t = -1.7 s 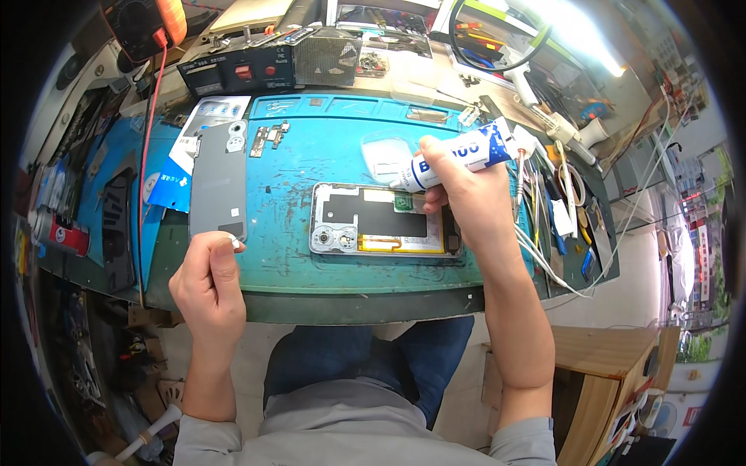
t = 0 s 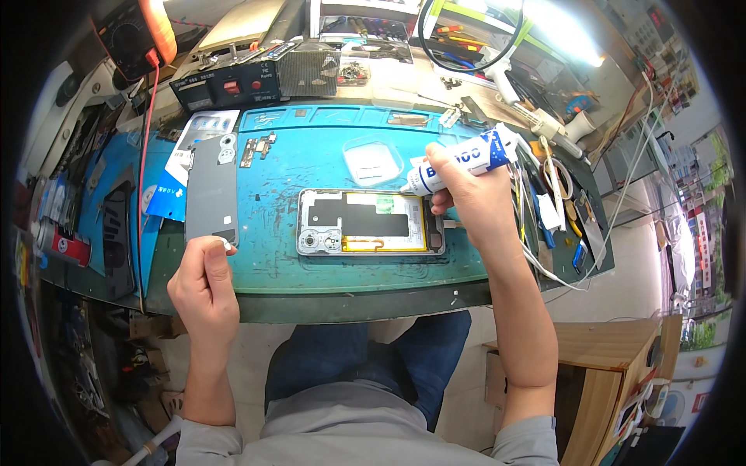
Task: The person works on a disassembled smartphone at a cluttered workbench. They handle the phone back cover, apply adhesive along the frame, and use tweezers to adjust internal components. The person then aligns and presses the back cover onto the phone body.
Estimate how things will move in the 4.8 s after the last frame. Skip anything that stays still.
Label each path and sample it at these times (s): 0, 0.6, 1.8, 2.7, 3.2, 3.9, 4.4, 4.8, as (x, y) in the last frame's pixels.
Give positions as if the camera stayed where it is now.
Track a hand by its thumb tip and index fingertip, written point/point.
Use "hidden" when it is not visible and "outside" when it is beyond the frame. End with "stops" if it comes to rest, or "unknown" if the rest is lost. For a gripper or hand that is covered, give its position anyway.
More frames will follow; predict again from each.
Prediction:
white and blue B-7000 glue tube: (462, 162) (467, 166) (487, 168) (498, 182) (499, 199) (502, 215) (504, 223) (504, 223)
right hand: (429, 152)/(428, 163) (440, 154)/(440, 163) (459, 159)/(461, 169) (469, 173)/(471, 179) (472, 185)/(472, 193) (475, 201)/(474, 212) (474, 210)/(471, 219) (483, 207)/(470, 216)

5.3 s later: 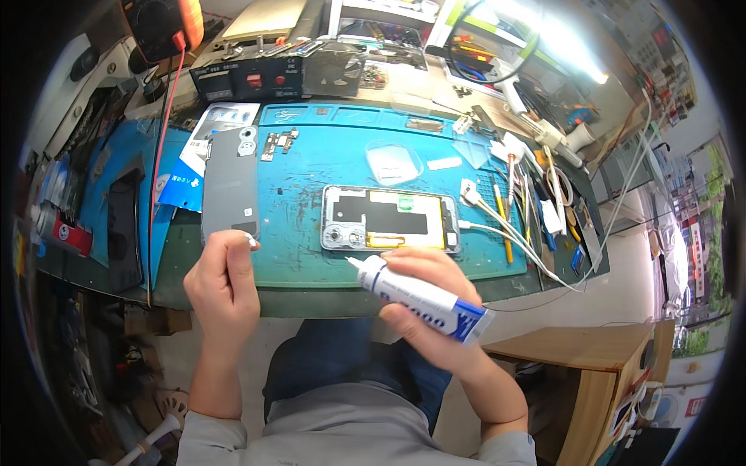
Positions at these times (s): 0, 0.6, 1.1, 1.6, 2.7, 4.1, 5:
white and blue B-7000 glue tube: (424, 301) (392, 299) (390, 311) (392, 313) (405, 313) (420, 312) (431, 312)
small white glue cap: (252, 241) (257, 269) (254, 280) (250, 281) (248, 279) (246, 270) (241, 270)
left hand: (240, 239)/(247, 249) (253, 266)/(254, 272) (252, 274)/(254, 278) (250, 277)/(250, 279) (246, 273)/(247, 279) (237, 265)/(243, 274) (231, 263)/(242, 274)
right hand: (383, 309)/(396, 262) (360, 303)/(365, 260) (364, 311)/(367, 273) (366, 317)/(370, 278) (378, 317)/(384, 279) (391, 315)/(399, 277) (403, 314)/(413, 276)

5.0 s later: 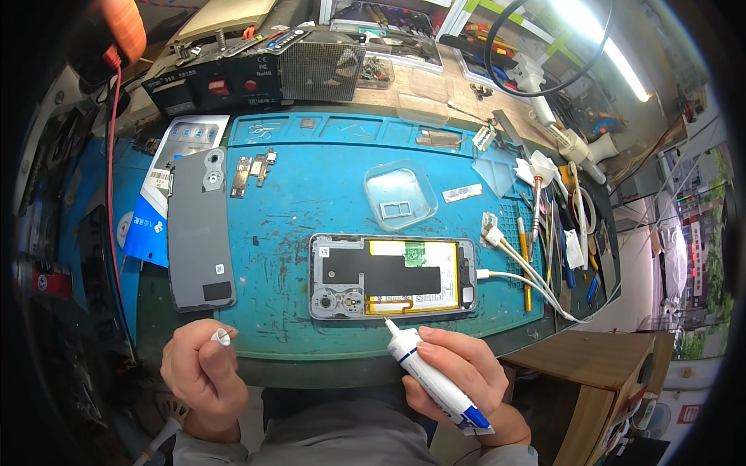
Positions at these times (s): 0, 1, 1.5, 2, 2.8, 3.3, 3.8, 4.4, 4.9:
white and blue B-7000 glue tube: (437, 380) (454, 377) (463, 375) (469, 375) (481, 373) (488, 371) (494, 369) (507, 363) (583, 355)
small white glue cap: (220, 338) (217, 331) (213, 329) (210, 324) (208, 321) (207, 317) (206, 315) (205, 313) (218, 304)
left hand: (207, 338)/(223, 336) (202, 335)/(218, 329) (200, 331)/(214, 325) (197, 329)/(211, 324) (196, 326)/(209, 322) (192, 320)/(207, 318) unknown
right hand: (406, 375)/(419, 345) (422, 372)/(438, 342) (431, 370)/(450, 340) (436, 370)/(455, 341) (447, 367)/(469, 338) (455, 365)/(478, 336) (462, 364)/(485, 335) (480, 357)/(509, 326) (590, 356)/(584, 338)

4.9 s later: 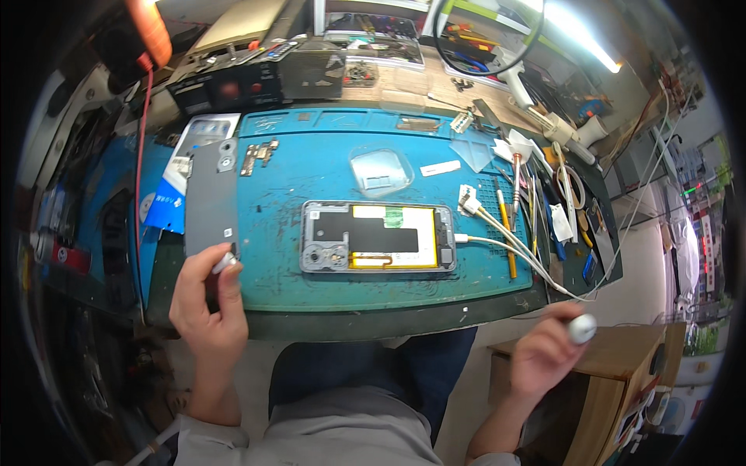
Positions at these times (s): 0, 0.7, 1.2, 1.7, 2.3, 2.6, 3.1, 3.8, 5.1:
white and blue B-7000 glue tube: (580, 327) (386, 331) (435, 279) (386, 198) (382, 200) (394, 178) (390, 183) (604, 244) (509, 230)
small white glue cap: (224, 262) (239, 278) (242, 280) (243, 279) (242, 280) (241, 279) (241, 279) (230, 268) (222, 267)
left hand: (231, 264)/(223, 250) (253, 280)/(236, 263) (257, 285)/(236, 264) (259, 284)/(238, 262) (258, 285)/(237, 263) (258, 284)/(238, 261) (256, 283)/(238, 264) (234, 270)/(228, 257) (224, 267)/(220, 250)
right hand: (588, 329)/(579, 309) (346, 333)/(365, 287) (470, 286)/(415, 231) (344, 207)/(355, 195) (347, 210)/(351, 196) (356, 180)/(361, 166) (351, 190)/(354, 177) (617, 246)/(599, 221) (485, 219)/(483, 204)

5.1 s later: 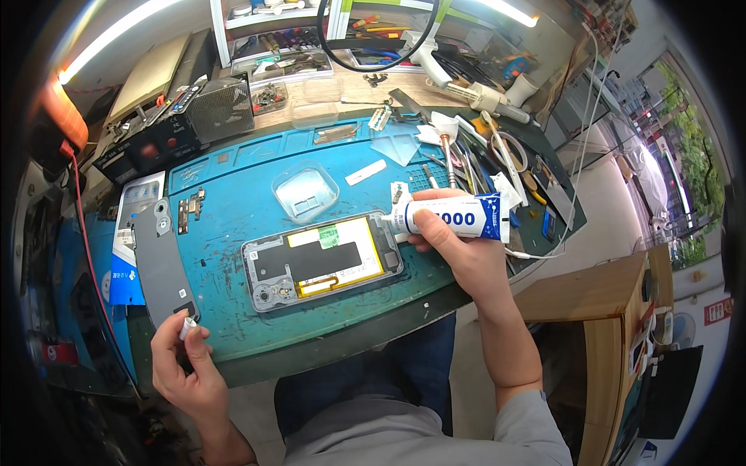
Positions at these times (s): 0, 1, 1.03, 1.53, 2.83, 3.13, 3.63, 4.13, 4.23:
white and blue B-7000 glue tube: (449, 217) (548, 245) (554, 252) (488, 349) (439, 369) (446, 366) (445, 362) (454, 372) (454, 378)
small white glue cap: (188, 327) (186, 323) (185, 324) hidden (395, 385) (390, 382) (395, 385) (391, 377) (396, 386)
left hand: (189, 327)/(181, 311) (190, 322)/(180, 310) (190, 322)/(179, 310) (291, 395)/(288, 398) (390, 382)/(387, 366) (386, 379)/(383, 364) (386, 377)/(388, 369) (384, 378)/(381, 363) (379, 375)/(378, 366)
right hand: (420, 213)/(416, 197) (569, 238)/(540, 210) (575, 250)/(551, 224) (499, 349)/(482, 331) (440, 360)/(414, 344) (441, 362)/(418, 342) (441, 356)/(416, 339) (426, 386)/(416, 351) (424, 392)/(417, 354)

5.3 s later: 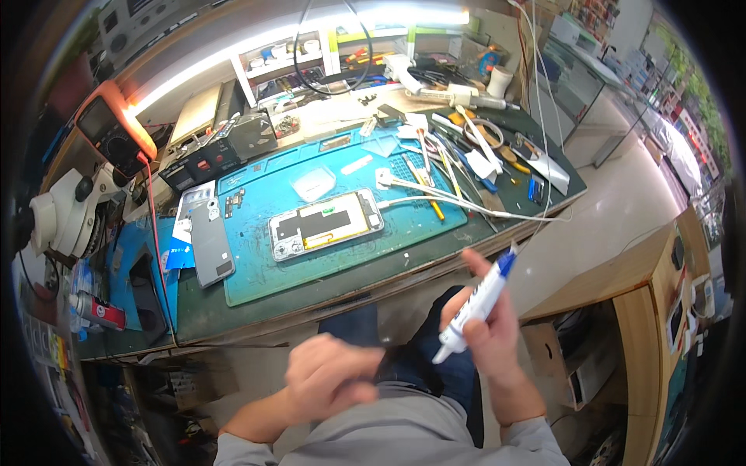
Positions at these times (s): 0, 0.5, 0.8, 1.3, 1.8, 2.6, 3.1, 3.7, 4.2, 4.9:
white and blue B-7000 glue tube: (478, 303) (371, 120) (357, 117) stops
small white glue cap: (441, 355) (390, 182) (372, 128) stops
phone back cover, lilac with grey inside: (211, 242) (211, 242) (211, 242) (202, 249) (179, 270) (296, 251) (325, 281) (376, 185) (324, 227) (327, 232)
small clear plastic container: (312, 183) (312, 183) (312, 183) (312, 183) (315, 181) (300, 162) stops
left hand: (374, 385)/(374, 375) outside (214, 321)/(197, 311) (210, 273)/(191, 260) (184, 306)/(188, 301) (307, 312)/(311, 287) (273, 308)/(278, 295) (226, 285)/(220, 267) (290, 279)/(266, 207) unknown
right hand: (454, 318)/(458, 263) (361, 116)/(389, 114) (393, 120)/(400, 115) (349, 411)/(339, 397) (339, 179)/(319, 169) (323, 235)/(284, 260) (359, 327)/(328, 270) (388, 227)/(382, 172) (351, 250)/(326, 211) (352, 257)/(328, 216)

